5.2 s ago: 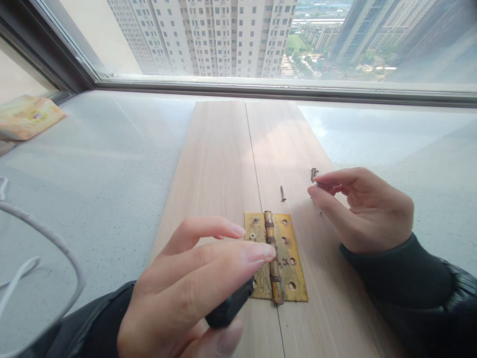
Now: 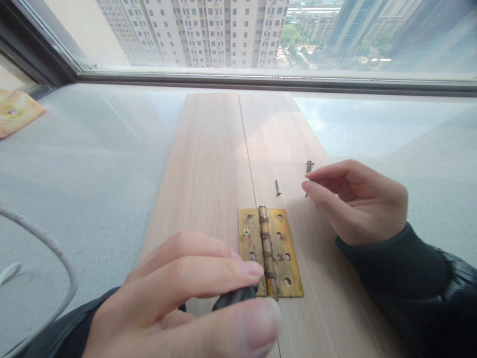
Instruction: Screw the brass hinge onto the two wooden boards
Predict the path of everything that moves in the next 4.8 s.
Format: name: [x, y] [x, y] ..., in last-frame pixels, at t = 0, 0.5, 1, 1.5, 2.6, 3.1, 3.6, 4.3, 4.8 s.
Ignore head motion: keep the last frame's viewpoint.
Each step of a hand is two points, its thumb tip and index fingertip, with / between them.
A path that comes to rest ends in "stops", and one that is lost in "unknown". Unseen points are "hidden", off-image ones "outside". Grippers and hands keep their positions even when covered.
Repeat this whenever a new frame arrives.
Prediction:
black-handled screwdriver: [237, 297] [235, 298] [214, 263] [194, 229] [197, 255] [186, 255] stops
metal screw: [307, 189] [307, 190] [303, 194] [252, 255] [251, 250] [250, 257] [243, 281] [241, 282] hidden
left hand: [241, 343]/[257, 306] outside/[286, 297] unknown
right hand: [303, 185]/[308, 181] [303, 185]/[308, 181] [302, 189]/[311, 186] [271, 268]/[258, 290] [270, 259]/[261, 269] [273, 256]/[258, 267] [262, 273]/[242, 282] [257, 284]/[247, 285] [258, 281]/[238, 284]

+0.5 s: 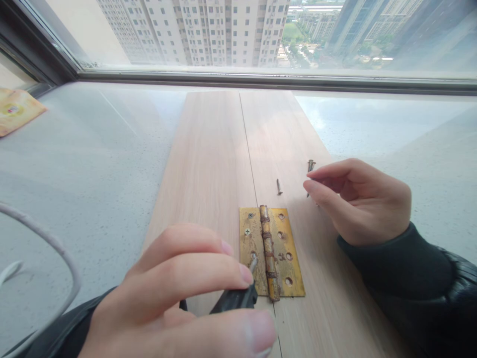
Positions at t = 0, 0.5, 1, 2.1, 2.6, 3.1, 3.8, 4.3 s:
black-handled screwdriver: [237, 298] [215, 262] [195, 228] [198, 255] [187, 254] stops
metal screw: [309, 189] [305, 193] [253, 255] [252, 250] [251, 256] [245, 281] [242, 281] hidden
right hand: [305, 184]/[310, 180] [304, 188]/[313, 185] [272, 267]/[260, 289] [272, 258]/[263, 269] [274, 256]/[260, 267] [263, 272]/[243, 282] [259, 283]/[249, 285] [259, 281]/[239, 284]

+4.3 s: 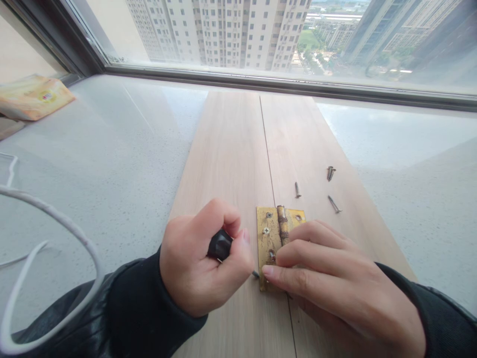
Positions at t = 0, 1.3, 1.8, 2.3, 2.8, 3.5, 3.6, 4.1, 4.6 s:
black-handled screwdriver: [222, 248] [225, 236] [227, 238] stops
left hand: [237, 230]/[234, 242] [241, 219]/[239, 232] [243, 220]/[241, 236] [245, 220]/[242, 237] [245, 220]/[243, 238] stops
right hand: [287, 279]/[265, 280] [275, 278]/[292, 285] [275, 278]/[283, 283] [274, 290]/[284, 286] [274, 278]/[288, 289] [274, 278]/[289, 291] [273, 280]/[290, 291] [284, 287]/[270, 289] [274, 277]/[289, 290]

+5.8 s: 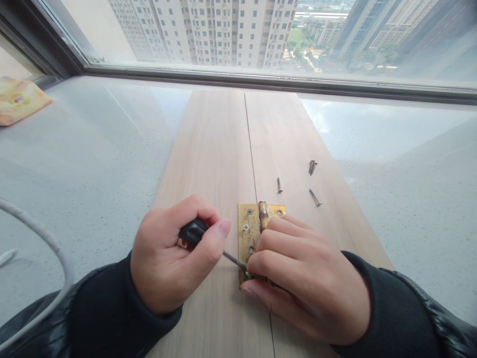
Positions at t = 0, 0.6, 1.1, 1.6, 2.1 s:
black-handled screwdriver: [199, 236] [199, 236] [200, 240] [197, 253] [196, 266]
left hand: [218, 218]/[216, 236] [218, 219]/[216, 239] [219, 223]/[216, 241] [212, 234]/[223, 246] [211, 245]/[225, 254]
right hand: [248, 281]/[254, 282] [249, 274]/[256, 282] [270, 242]/[275, 259] [274, 234]/[281, 257] [267, 239]/[276, 256]

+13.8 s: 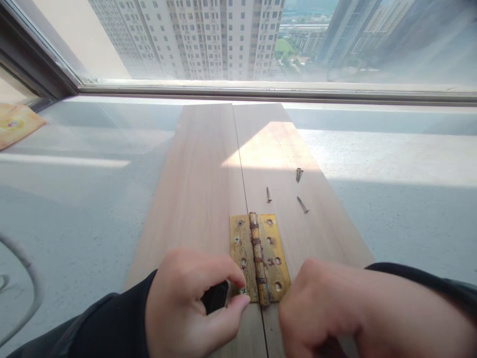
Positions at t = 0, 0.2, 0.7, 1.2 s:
metal screw: [303, 205] [301, 201] [278, 208] [262, 219]
left hand: [236, 287]/[244, 293] [235, 288]/[240, 292] [230, 277]/[222, 301] [232, 281]/[223, 301]

